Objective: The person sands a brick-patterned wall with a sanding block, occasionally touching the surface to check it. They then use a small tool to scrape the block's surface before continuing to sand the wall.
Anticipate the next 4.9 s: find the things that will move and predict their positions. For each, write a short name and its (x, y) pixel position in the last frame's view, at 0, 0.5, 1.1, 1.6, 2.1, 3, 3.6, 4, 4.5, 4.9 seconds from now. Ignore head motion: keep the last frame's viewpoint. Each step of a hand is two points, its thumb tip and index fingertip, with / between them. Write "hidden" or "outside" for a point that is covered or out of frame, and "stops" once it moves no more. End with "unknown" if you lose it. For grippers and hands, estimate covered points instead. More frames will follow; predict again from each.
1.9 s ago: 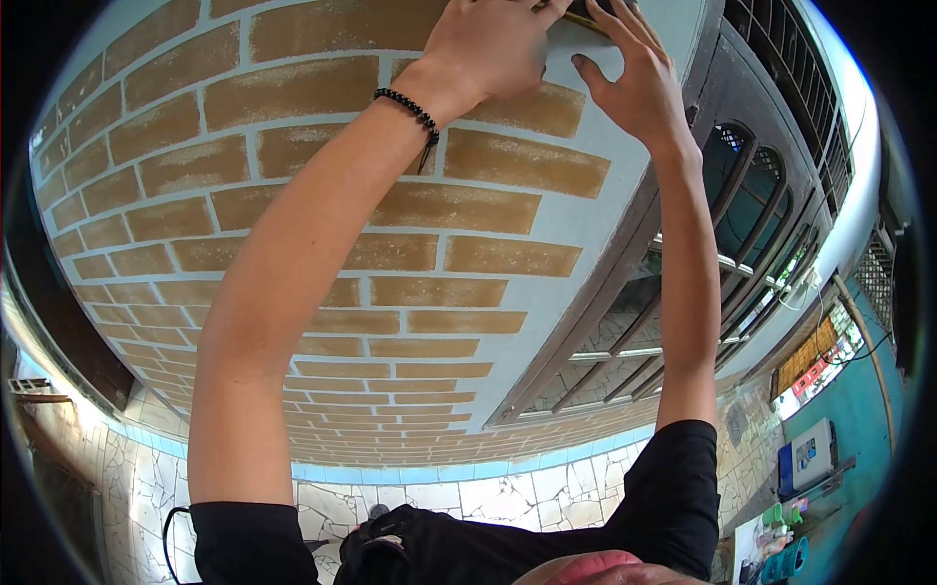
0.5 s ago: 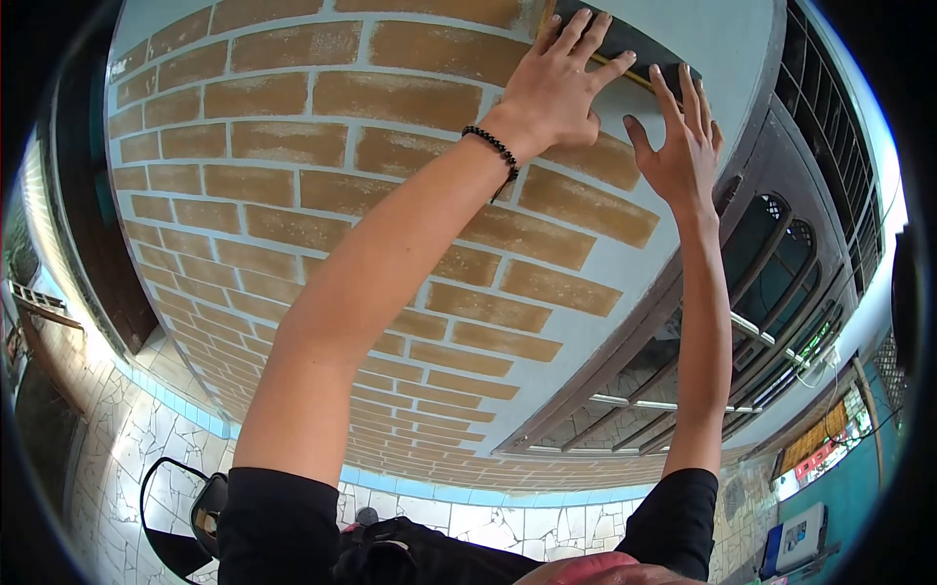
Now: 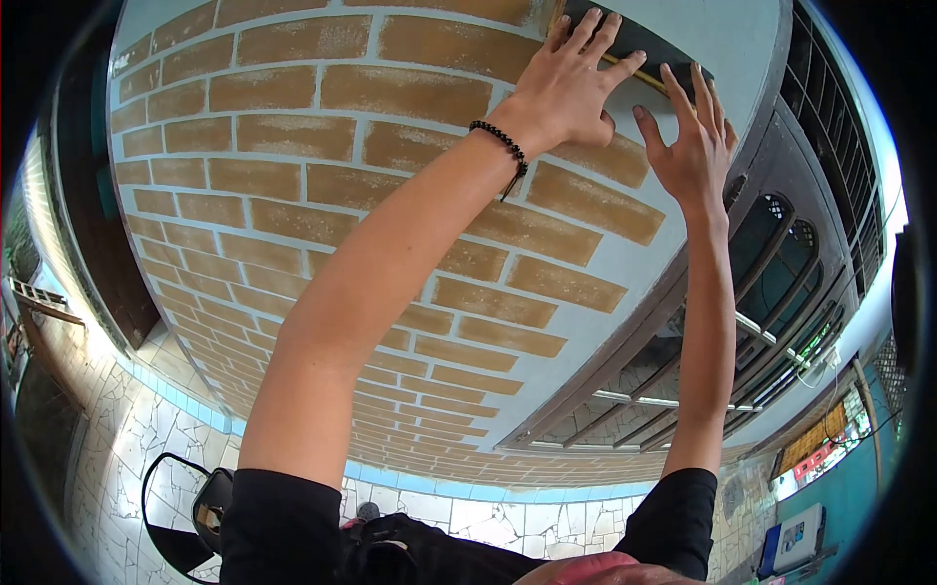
black and yellow sponge block: (641, 47) (645, 54) (648, 61) (662, 75) (659, 80) (651, 74) (651, 76) (651, 68) (657, 62) (749, 88)
left hand: (595, 101)/(636, 52) (603, 107)/(639, 51) (609, 104)/(642, 48) (619, 46)/(638, 51) (610, 46)/(630, 47) (614, 46)/(632, 52) (611, 48)/(632, 50) (601, 46)/(633, 44) (600, 42)/(631, 26) (644, 6)/outside
right hand: (641, 109)/(662, 67) (641, 112)/(657, 69) (667, 105)/(667, 69) (696, 99)/(691, 72) (684, 96)/(685, 73) (687, 98)/(683, 75) (685, 98)/(682, 77) (692, 100)/(694, 77) (706, 103)/(709, 78) (766, 96)/(777, 76)

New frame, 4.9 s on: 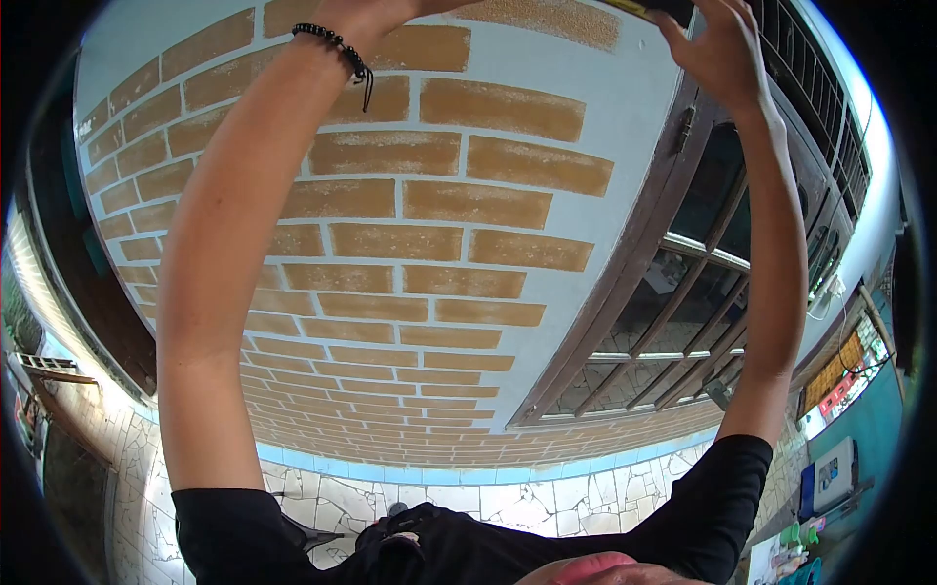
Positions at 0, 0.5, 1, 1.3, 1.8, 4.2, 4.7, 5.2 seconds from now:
black and yellow sponge block: (641, 6) (647, 2) (630, 22) outside outside hidden hidden hidden
left hand: outside (611, 22)/(628, 6) (611, 83)/(633, 85) outside outside unknown
right hand: (668, 11)/outside (686, 10)/(677, 16) (674, 29)/(669, 27) outside (546, 14)/outside unknown

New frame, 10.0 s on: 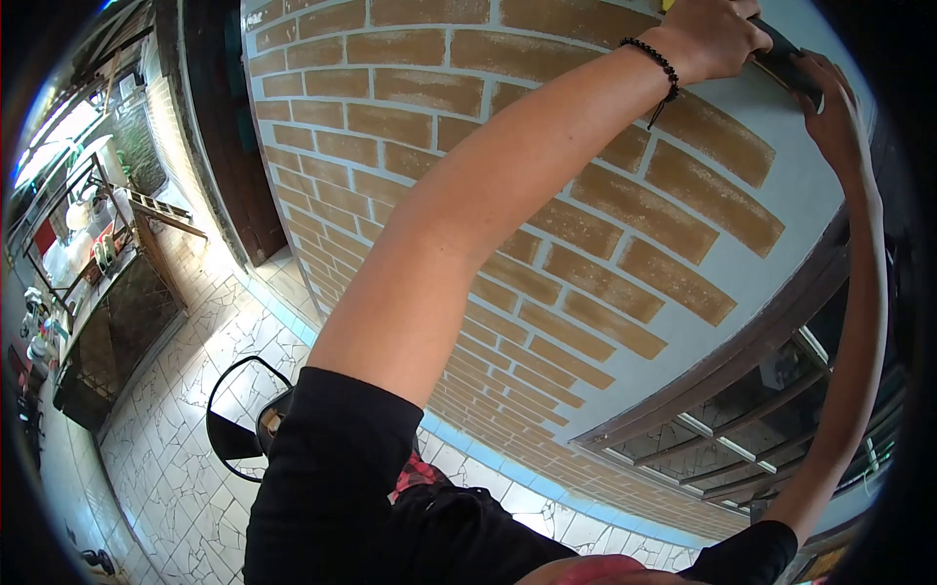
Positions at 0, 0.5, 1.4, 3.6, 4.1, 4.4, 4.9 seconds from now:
black and yellow sponge block: (770, 51) (771, 52) (776, 55) hidden (835, 122) (815, 104) (789, 107)
left hand: (750, 34)/(753, 44) (748, 45)/(763, 45) (752, 49)/(773, 47) unknown
right hand: (808, 88)/(798, 52) (808, 85)/(797, 48) (816, 99)/(809, 79) unknown

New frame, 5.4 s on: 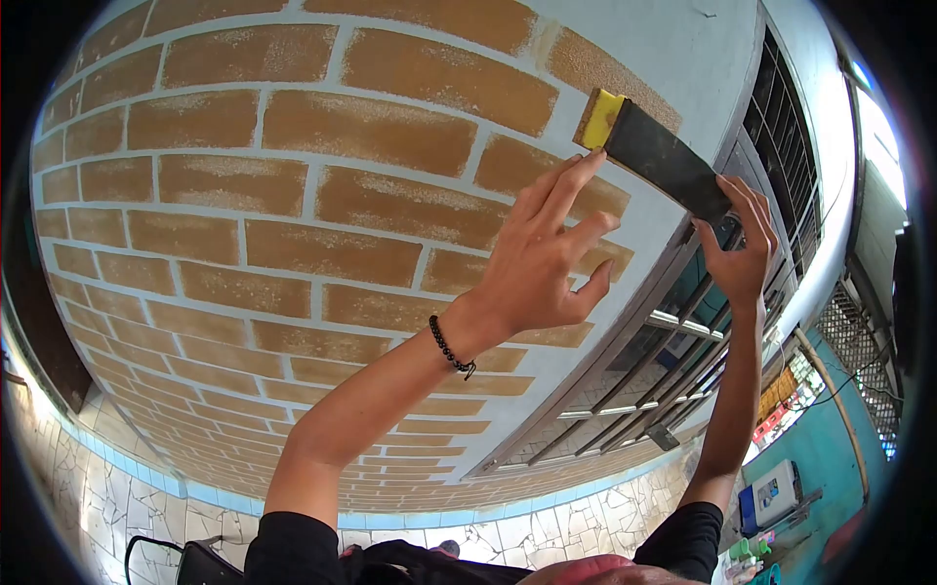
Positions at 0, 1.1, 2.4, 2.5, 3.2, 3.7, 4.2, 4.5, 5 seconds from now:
black and yellow sponge block: (659, 155) (633, 157) (635, 158) (636, 156) (631, 154) (632, 171) (630, 170) (631, 169) (645, 181)
left hand: (603, 263)/(613, 232) (587, 248)/(586, 229) (635, 225)/(658, 178) (635, 225)/(659, 179) (617, 208)/(659, 175) (613, 214)/(662, 171) (610, 226)/(661, 184) (610, 220)/(661, 182) (624, 228)/(672, 184)
right hand: (708, 221)/(720, 178) (681, 214)/(691, 170) (677, 214)/(684, 171) (677, 212)/(683, 171) (677, 209)/(686, 175) (670, 209)/(680, 183) (664, 212)/(678, 191) (666, 209)/(675, 190) (667, 223)/(679, 196)

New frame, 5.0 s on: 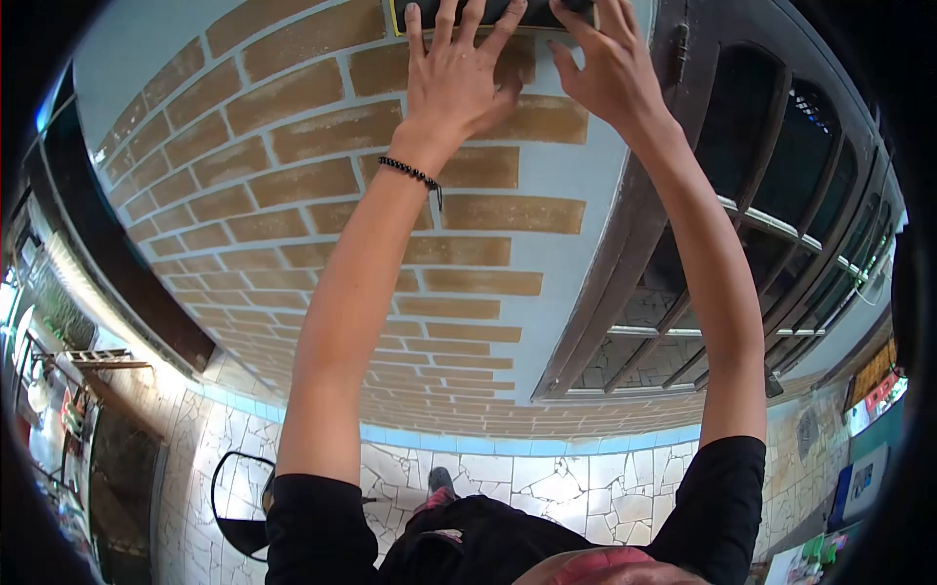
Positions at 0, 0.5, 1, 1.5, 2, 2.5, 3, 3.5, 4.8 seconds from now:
black and yellow sponge block: (490, 12) (507, 3) (517, 12) (514, 4) (508, 4) (502, 5) (500, 5) (497, 5) (505, 5)
left hand: (515, 70)/outside (527, 82)/(558, 8) (521, 93)/(568, 8) (533, 80)/(568, 18) (565, 69)/(554, 9) (562, 71)/(552, 3) unknown
right hand: (569, 44)/(562, 6) (575, 153)/(579, 105) (590, 461)/(599, 439) (602, 454)/(608, 434) (596, 457)/(604, 440) (590, 487)/(600, 472) (590, 471)/(588, 463) (573, 200)/(604, 118) (575, 19)/outside

